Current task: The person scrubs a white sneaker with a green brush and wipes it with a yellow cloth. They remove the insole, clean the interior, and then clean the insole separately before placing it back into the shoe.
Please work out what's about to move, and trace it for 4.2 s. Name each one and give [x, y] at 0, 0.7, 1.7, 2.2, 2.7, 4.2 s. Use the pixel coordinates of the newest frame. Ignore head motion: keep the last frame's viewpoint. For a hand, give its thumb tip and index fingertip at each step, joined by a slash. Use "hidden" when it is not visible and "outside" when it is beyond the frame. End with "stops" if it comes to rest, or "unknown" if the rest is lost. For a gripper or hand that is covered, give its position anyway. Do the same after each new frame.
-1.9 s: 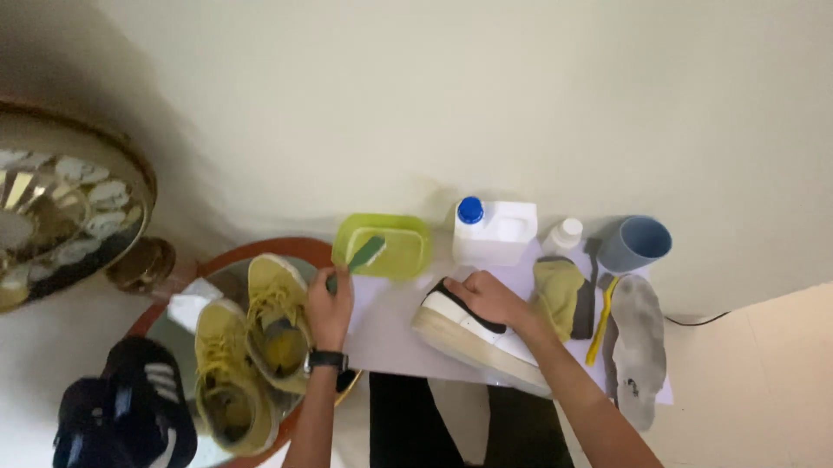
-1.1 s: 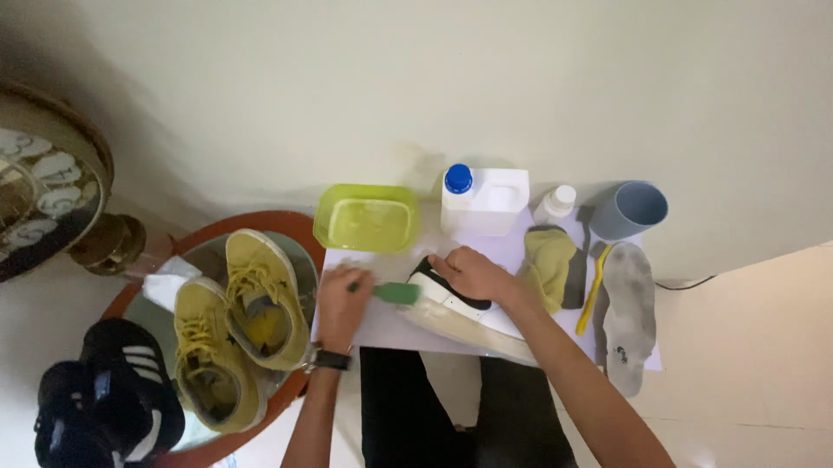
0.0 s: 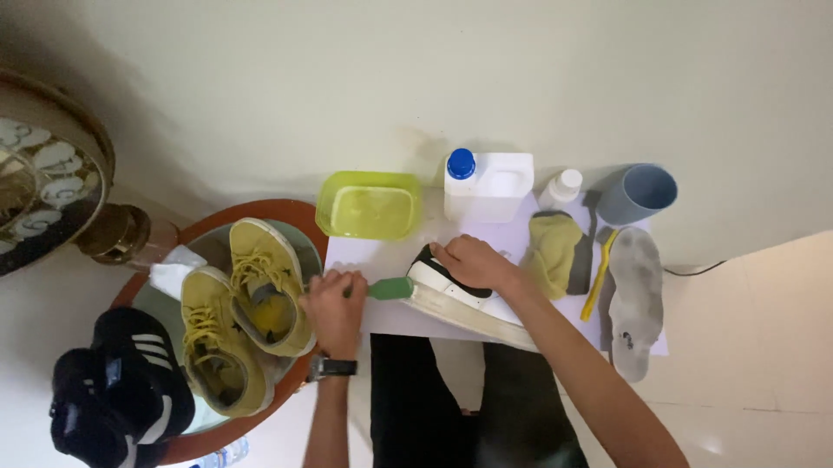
green scrub brush: [383, 289] [381, 285] [386, 281] [473, 330] [381, 288] [474, 329]
left hand: [404, 289]/[406, 296] [369, 280]/[368, 290] [374, 272]/[376, 285] [439, 293]/[435, 306] [369, 277]/[372, 295] [430, 305]/[429, 332]

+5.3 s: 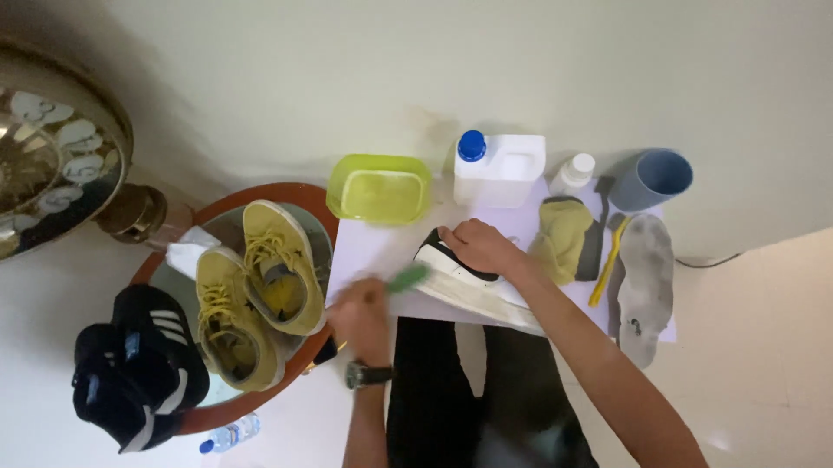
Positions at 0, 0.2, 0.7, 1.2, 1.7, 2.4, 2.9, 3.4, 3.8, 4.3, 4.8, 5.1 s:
green scrub brush: [402, 281] [489, 324] [398, 275] [482, 319] [395, 279] [398, 280] [414, 269] [437, 278] [415, 270] [420, 273] [483, 304] [512, 318]
left hand: [385, 297]/[389, 299] [434, 307]/[437, 317] [384, 289]/[382, 300] [429, 302]/[433, 321] [385, 293]/[384, 314] [392, 285]/[381, 300] [404, 257]/[390, 269] [446, 280]/[413, 269] [420, 273]/[411, 263] [423, 280]/[406, 276] [479, 290]/[457, 292] [488, 294]/[476, 292]

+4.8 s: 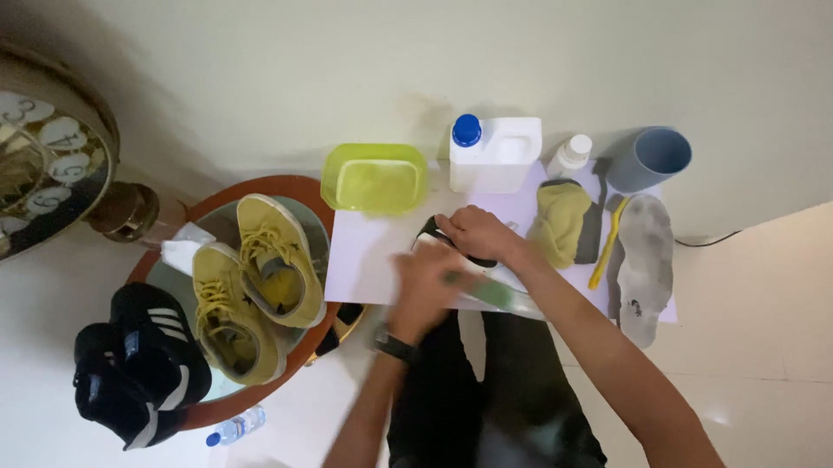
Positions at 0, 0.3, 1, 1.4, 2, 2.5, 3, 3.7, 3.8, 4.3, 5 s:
green scrub brush: [482, 289] [511, 301] [482, 286] [481, 292] [426, 264] [487, 287] [396, 260] [407, 261] [420, 265] [491, 294] [488, 292]
left hand: [476, 275]/[455, 277] [486, 278]/[474, 277] [458, 271]/[447, 281] [466, 271]/[449, 280] [427, 256]/[413, 267] [473, 275]/[452, 276] [408, 258]/[388, 261] [410, 264]/[407, 268] [415, 264]/[411, 267] [475, 274]/[456, 284] [470, 271]/[454, 277]

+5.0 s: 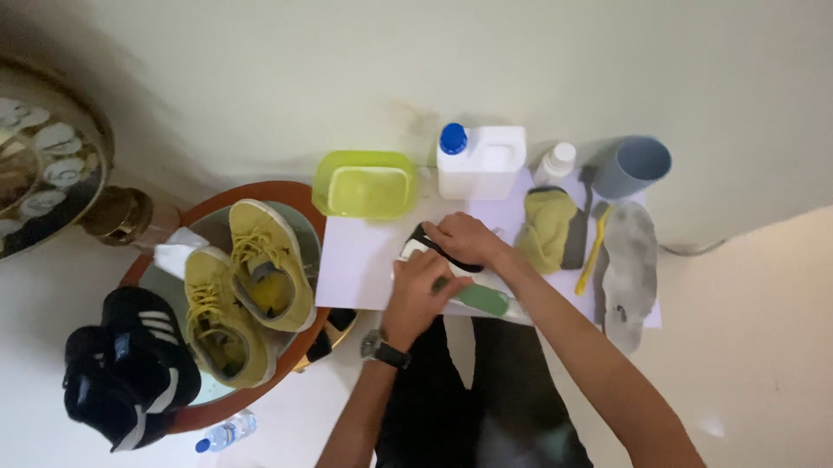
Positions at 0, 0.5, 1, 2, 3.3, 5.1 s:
green scrub brush: [475, 295] [359, 272] [378, 256] [421, 292] [418, 293] [456, 311]
white sneaker with black heel: [466, 278] [469, 276] [459, 253] [458, 269] [462, 274] [474, 259]
left hand: [458, 275]/[442, 280] [335, 267]/[345, 295] [368, 224]/[346, 266] [410, 271]/[393, 272] [380, 254]/[370, 252] [430, 238]/[404, 280]
right hand: [425, 223]/[453, 252] [437, 236]/[465, 252] [463, 243]/[482, 257] [453, 235]/[486, 268] [468, 234]/[493, 273] [514, 225]/[527, 271]

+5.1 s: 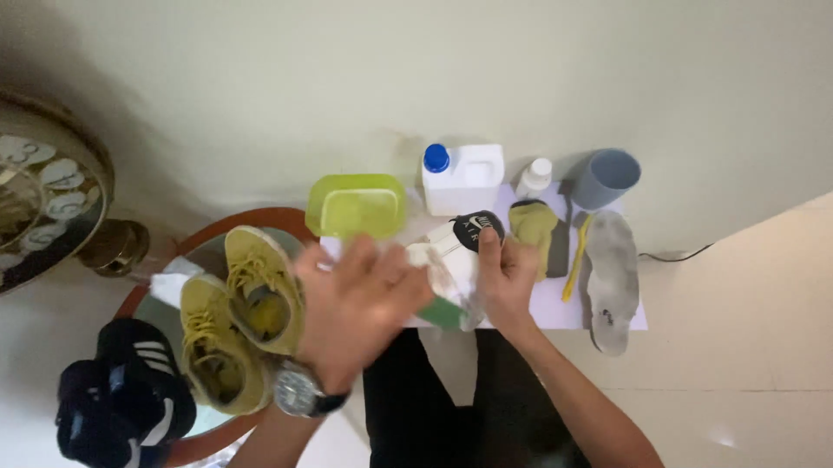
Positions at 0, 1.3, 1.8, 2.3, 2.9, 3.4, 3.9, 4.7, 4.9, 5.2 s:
green scrub brush: [437, 309] [423, 282] [411, 258] [390, 254] [442, 324] [442, 303] [444, 291] [441, 314] [426, 286] [431, 280]
left hand: [411, 243]/[389, 282] [405, 225]/[394, 240] [376, 214]/[376, 247] [369, 174]/[349, 206] [399, 189]/[364, 201] [422, 266]/[420, 266] [419, 246]/[406, 256] [387, 182]/[364, 200] [419, 232]/[391, 234] [448, 249]/[420, 255]
right hand: [490, 230]/[507, 274] [473, 229]/[490, 273] [472, 224]/[487, 270] [471, 238]/[486, 282] [487, 232]/[490, 280] [497, 227]/[492, 279] [502, 228]/[494, 278] [494, 242]/[488, 287] stops

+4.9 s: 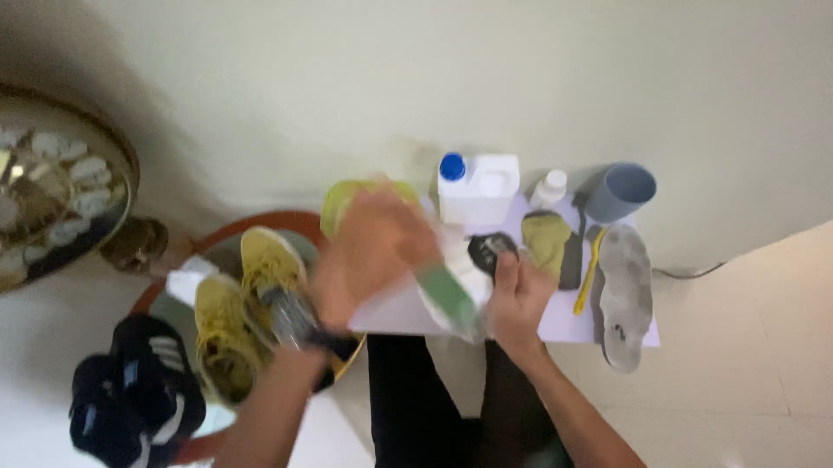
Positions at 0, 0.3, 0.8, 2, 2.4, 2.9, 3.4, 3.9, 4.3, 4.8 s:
green scrub brush: [441, 290] [447, 284] [427, 269] [469, 307] [450, 267] [423, 256] [420, 251] [458, 317] [418, 254] [422, 278]
white sneaker with black heel: [469, 279] [471, 272] [472, 275] [485, 260] [483, 254] [475, 271] [472, 278] [476, 287] [477, 291] [483, 284]
left hand: [436, 236]/[408, 237] [465, 254]/[436, 260] [424, 238]/[405, 246] [451, 263]/[442, 277] [418, 247]/[421, 259] [420, 228]/[405, 242] [401, 224]/[386, 247] [451, 259]/[419, 277] [418, 227]/[403, 244] [398, 246]/[385, 264]
right hand: [511, 247]/[509, 291] [511, 244]/[506, 291] [527, 240]/[512, 292] [539, 237]/[520, 286] [539, 235]/[519, 284] [530, 252]/[509, 297] [525, 268]/[504, 296] [530, 274]/[518, 313] [541, 273]/[523, 318] [538, 266]/[527, 313]

